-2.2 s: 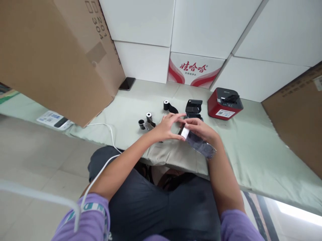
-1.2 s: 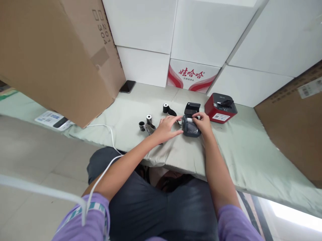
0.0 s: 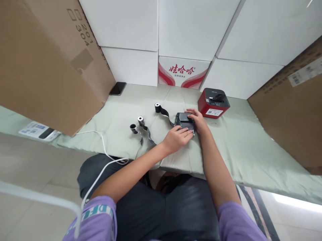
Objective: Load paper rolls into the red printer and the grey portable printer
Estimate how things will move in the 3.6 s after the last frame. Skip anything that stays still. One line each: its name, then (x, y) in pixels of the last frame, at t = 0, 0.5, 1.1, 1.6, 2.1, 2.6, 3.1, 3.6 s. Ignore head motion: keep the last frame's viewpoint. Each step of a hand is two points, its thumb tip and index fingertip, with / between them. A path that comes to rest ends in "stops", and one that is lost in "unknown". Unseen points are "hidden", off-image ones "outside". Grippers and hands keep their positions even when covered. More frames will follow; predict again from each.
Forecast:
grey portable printer: (185, 123) (187, 125) (186, 125) (185, 125) (215, 125) (228, 131) (226, 131) (224, 131)
left hand: (189, 136)/(194, 137) (188, 136)/(185, 121) (182, 132)/(183, 119) (188, 154)/(184, 149) (184, 157)/(180, 158) (186, 150)/(184, 151) stops
right hand: (187, 116)/(187, 110) (187, 117)/(187, 113) (188, 116)/(187, 113) (187, 131)/(189, 123) (206, 132)/(220, 126) (223, 134)/(231, 127) (227, 127)/(224, 121) (223, 130)/(221, 123)

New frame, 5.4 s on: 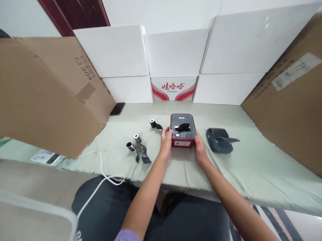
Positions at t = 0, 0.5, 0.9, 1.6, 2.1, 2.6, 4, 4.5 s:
black paper roll with white end: hidden hidden hidden (181, 127) (181, 125) (181, 125) (141, 128) (142, 126)
left hand: (172, 131)/(171, 127) (172, 131)/(170, 128) (172, 132)/(172, 128) (173, 128)/(175, 123) (179, 127)/(182, 126) (181, 127)/(183, 126) (137, 130)/(145, 126) (137, 129)/(142, 122)
right hand: (194, 137)/(192, 126) (183, 142)/(192, 128) (183, 141)/(191, 127) (181, 141)/(191, 127) stops

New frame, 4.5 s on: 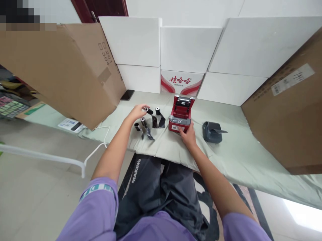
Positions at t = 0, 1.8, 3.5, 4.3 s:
paper roll with white end and dark tail: (143, 122) (178, 112) (179, 118) hidden
left hand: (145, 113)/(149, 108) (174, 112)/(177, 106) (175, 127)/(177, 122) (169, 122)/(170, 113)
right hand: (179, 127)/(188, 118) (179, 128)/(187, 118) (197, 107)/(195, 103) (191, 113)/(190, 106)

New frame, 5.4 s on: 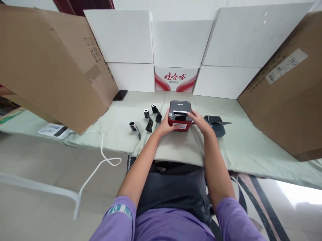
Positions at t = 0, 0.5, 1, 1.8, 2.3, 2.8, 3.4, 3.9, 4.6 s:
grey portable printer: (215, 126) (215, 126) (215, 126) (183, 124) stops
red printer: (180, 116) (196, 98) (197, 100) (199, 103) stops
right hand: (186, 113)/(185, 110) (205, 86)/(199, 94) (217, 90)/(212, 98) (195, 113)/(190, 113) (194, 117)/(192, 117) stops

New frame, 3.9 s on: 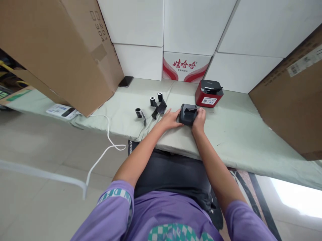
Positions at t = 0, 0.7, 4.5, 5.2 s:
thin dark paper roll: (139, 112) (139, 112) (160, 99) (188, 106)
right hand: (202, 108)/(198, 109) (202, 109)/(199, 109) (165, 99)/(166, 95) (191, 107)/(191, 104)

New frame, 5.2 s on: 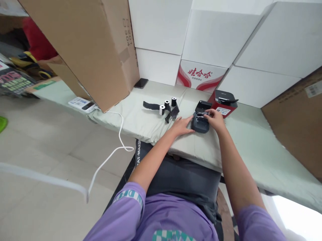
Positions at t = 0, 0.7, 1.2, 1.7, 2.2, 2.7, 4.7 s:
grey portable printer: (201, 120) (202, 122) (201, 123) (201, 123) (215, 121) (236, 129) (236, 129)
red printer: (223, 104) (223, 104) (223, 104) (223, 104) (223, 104) (223, 104) (202, 118)
left hand: (195, 131)/(194, 116) (200, 120)/(202, 120) (198, 115)/(196, 110) (196, 116)/(196, 111) (192, 114)/(194, 111) (200, 110)/(202, 106) (193, 112)/(194, 106)
right hand: (205, 116)/(204, 113) (211, 111)/(208, 110) (204, 117)/(206, 111) (207, 118)/(208, 113) (204, 125)/(226, 118) unknown

